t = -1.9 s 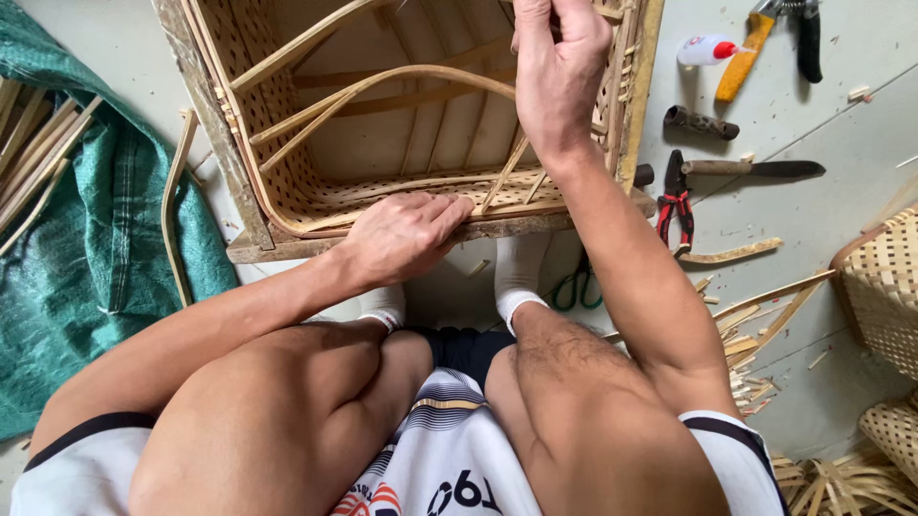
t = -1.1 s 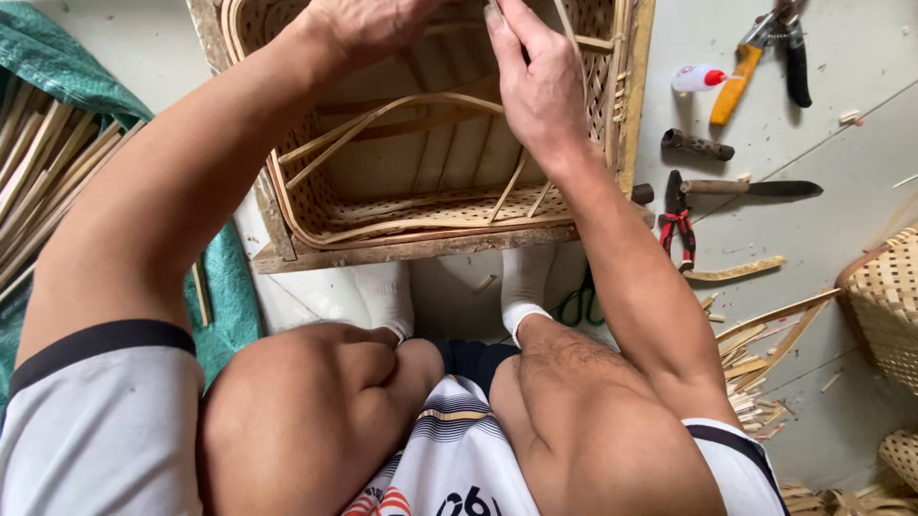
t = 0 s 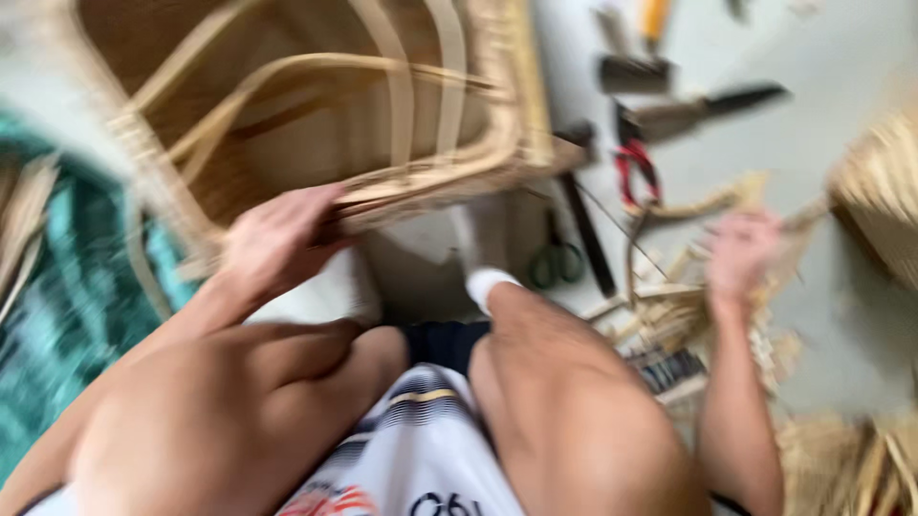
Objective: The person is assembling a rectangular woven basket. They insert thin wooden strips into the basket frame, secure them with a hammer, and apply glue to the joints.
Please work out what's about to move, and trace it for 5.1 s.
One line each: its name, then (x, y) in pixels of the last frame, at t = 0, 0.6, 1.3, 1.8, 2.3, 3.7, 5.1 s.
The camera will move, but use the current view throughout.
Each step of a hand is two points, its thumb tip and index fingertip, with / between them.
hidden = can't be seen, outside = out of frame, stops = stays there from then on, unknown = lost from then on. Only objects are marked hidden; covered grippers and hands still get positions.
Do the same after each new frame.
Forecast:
woven basket in wooden mold frame: (316, 100) (360, 85) (338, 86) hidden hidden (345, 70) (338, 84)
ball-peen hammer: (582, 208) (582, 208) (582, 208) (582, 208) (582, 208) outside (486, 185)
brown bamboo strip: (753, 201) (342, 142) (327, 139) (346, 137) (377, 139) (324, 82) (324, 82)
left hand: (344, 242)/(340, 188) (369, 252)/(372, 198) (358, 204)/(352, 164) unknown
right hand: (719, 209)/(717, 211) outside outside outside outside outside (533, 212)/(526, 163)

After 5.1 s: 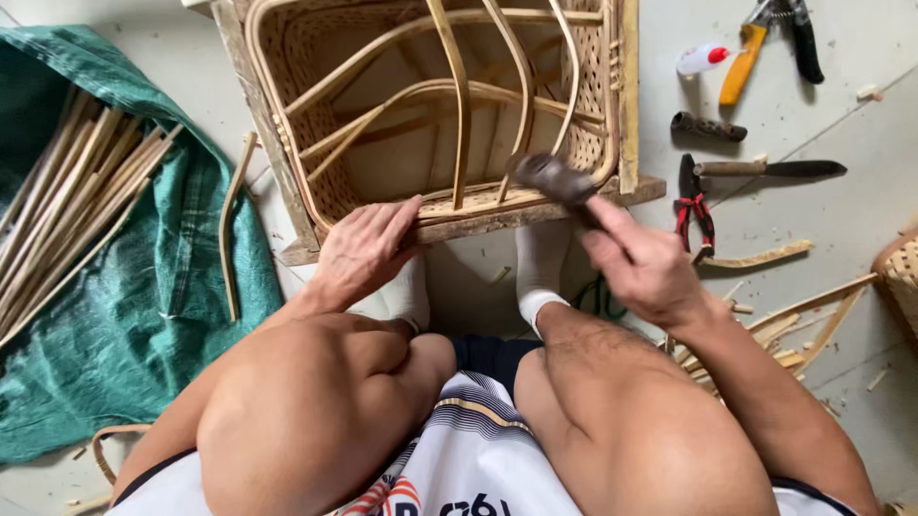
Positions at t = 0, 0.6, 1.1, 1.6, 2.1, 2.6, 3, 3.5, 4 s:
woven basket in wooden mold frame: (438, 107) (439, 117) (445, 120) (442, 123) (412, 122) (413, 109) (415, 100) (430, 112) (445, 95)
ball-peen hammer: (581, 204) (526, 250) (579, 236) (621, 232) (679, 253) (650, 254) (653, 266) stops
wide pale bamboo strip: (757, 258) (757, 258) (757, 258) (757, 258) (757, 258) (757, 258) (757, 258) (784, 267) (762, 193)
left hand: (417, 250)/(415, 199) (419, 251)/(417, 216) (416, 252)/(419, 210) (421, 252)/(421, 220) (395, 255)/(393, 215) (367, 238)/(348, 212) (370, 229)/(353, 201) (415, 234)/(403, 201) (424, 249)/(413, 214)
right hand: (601, 236)/(600, 191) (555, 268)/(546, 229) (595, 258)/(595, 219) (632, 253)/(631, 219) (641, 269)/(662, 251) (626, 249)/(638, 239) (710, 256)/(722, 264) (704, 251)/(718, 238) (786, 126)/(798, 93)

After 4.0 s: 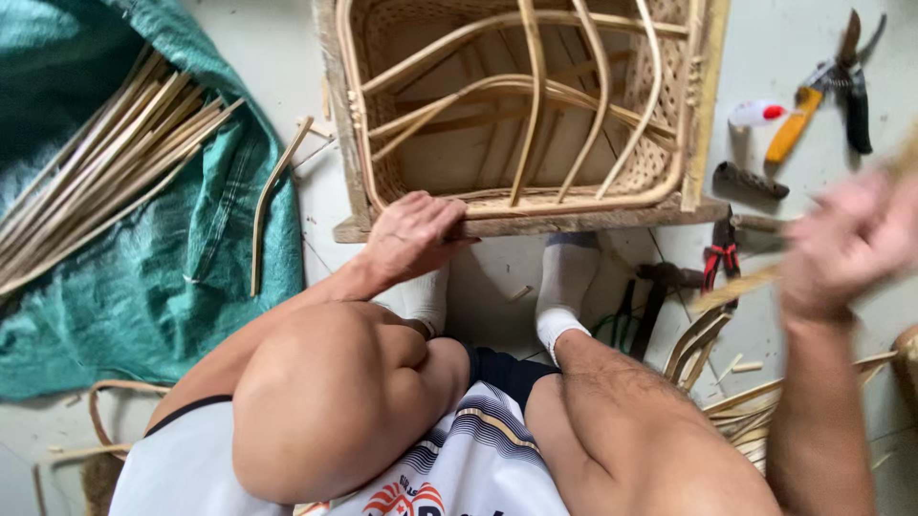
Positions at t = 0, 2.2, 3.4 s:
woven basket in wooden mold frame: (519, 100) (530, 132) (516, 124)
ball-peen hammer: (653, 304) (653, 304) (552, 267)
wide pale bamboo strip: (818, 236) (501, 104) (465, 114)
left hand: (464, 242)/(462, 206) (424, 74)/(445, 47) (416, 252)/(460, 228)
right hand: (842, 189)/(859, 160) (548, 103)/(566, 49) (562, 287)/(555, 249)

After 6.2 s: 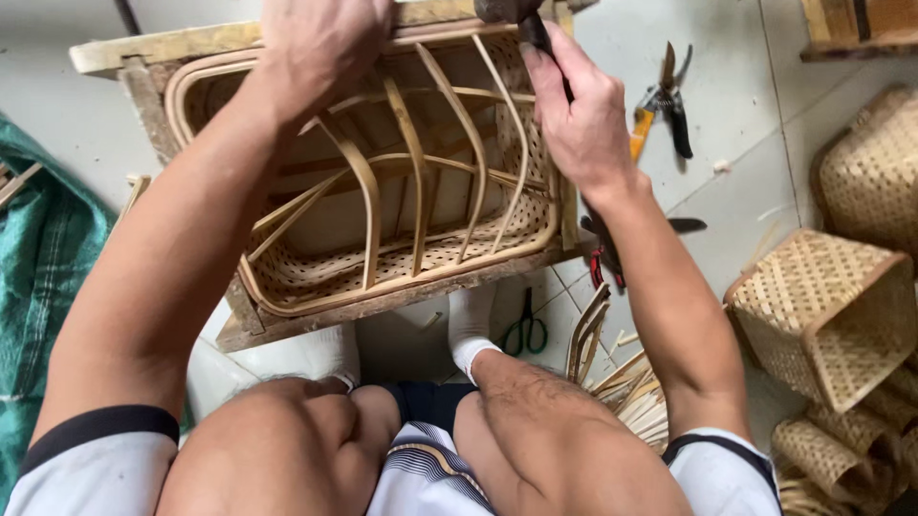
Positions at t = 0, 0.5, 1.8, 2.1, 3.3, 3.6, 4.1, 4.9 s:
woven basket in wooden mold frame: (373, 172) hidden (350, 177) (321, 141) (384, 162) (405, 170) (440, 156) (398, 152)
ball-peen hammer: (562, 93) (600, 206) (627, 250) (625, 149) (572, 297) (525, 312) (388, 334) (574, 256)
right hand: (534, 57)/(529, 23) (585, 183)/(586, 153) (602, 233)/(614, 213) (592, 84)/(599, 77) (548, 285)/(554, 265) (519, 324)/(523, 290) (395, 353)/(373, 312) (557, 262)/(558, 227)

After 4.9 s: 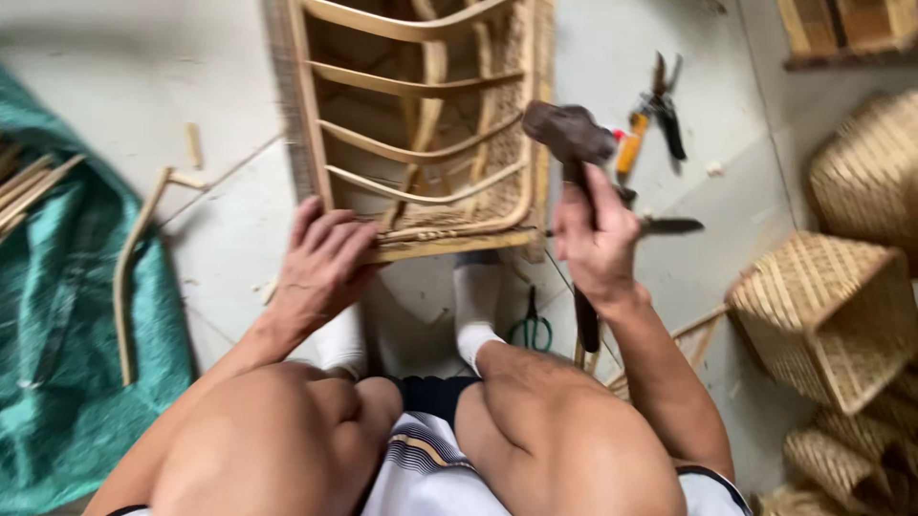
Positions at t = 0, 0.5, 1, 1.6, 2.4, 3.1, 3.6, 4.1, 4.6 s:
woven basket in wooden mold frame: (416, 100) (412, 101) (406, 111) (417, 115) (408, 117) (377, 108) (395, 115) (394, 104) (400, 118)
ball-peen hammer: (577, 193) (553, 273) (621, 245) (532, 268) (558, 247) (572, 251) (562, 270) stops
red-handled pliers: (608, 246) (608, 246) (608, 246) (608, 246) (608, 246) (608, 246) (611, 243) (619, 222) (499, 183)
left hand: (375, 264)/(374, 224) (368, 255)/(376, 216) (353, 258)/(365, 213) (394, 250)/(436, 217) (393, 239)/(440, 212) (361, 242)/(367, 212) (419, 235)/(422, 259) (431, 232)/(435, 252) (426, 232)/(427, 242)
right hand: (560, 199)/(561, 167) (538, 280)/(537, 253) (612, 224)/(581, 238) (544, 294)/(534, 258) (563, 266)/(562, 252) (551, 257)/(562, 241) (605, 273)/(630, 250) (626, 262)/(614, 253) (574, 181)/(519, 167)

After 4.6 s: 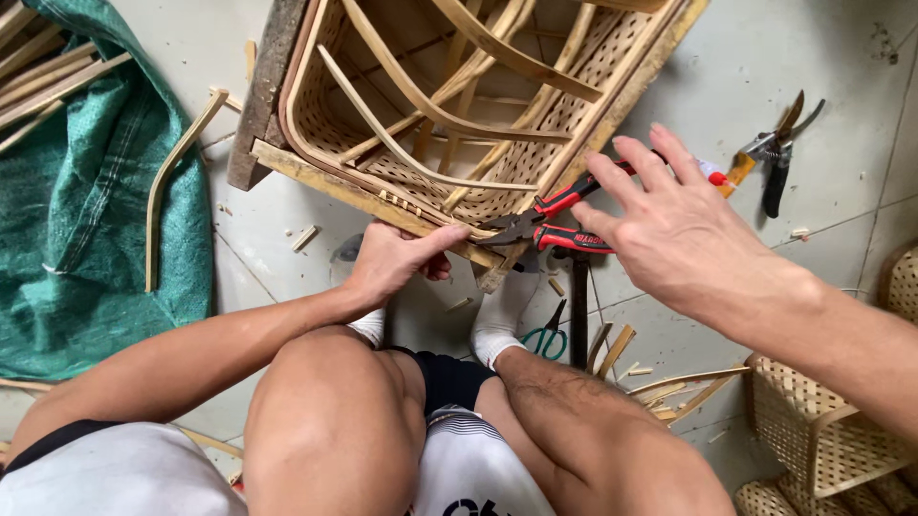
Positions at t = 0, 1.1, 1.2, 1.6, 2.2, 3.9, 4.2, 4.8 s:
woven basket in wooden mold frame: (466, 100) (484, 101) (488, 83) (474, 39) (501, 66) (690, 0) stops
red-handled pliers: (552, 222) (682, 286) (645, 282) (653, 252) (662, 231) hidden hidden hidden
pale bamboo rim hoop: hidden hidden hidden hidden hidden (87, 406) (96, 339) (76, 259)
reddish bamboo rim hoop: outside outside outside outside outside outside outside (8, 453)
left hand: (456, 233)/(454, 240) (382, 196)/(389, 217) (384, 204)/(383, 231) (297, 105)/(259, 79) (340, 174)/(331, 136) (188, 372)/(190, 367) (230, 355)/(220, 345) (157, 362)/(134, 377)
right hand: (636, 237)/(580, 199) (668, 320)/(667, 294) (635, 321)/(631, 307) (648, 276)/(629, 276) (645, 252)/(637, 259) unknown

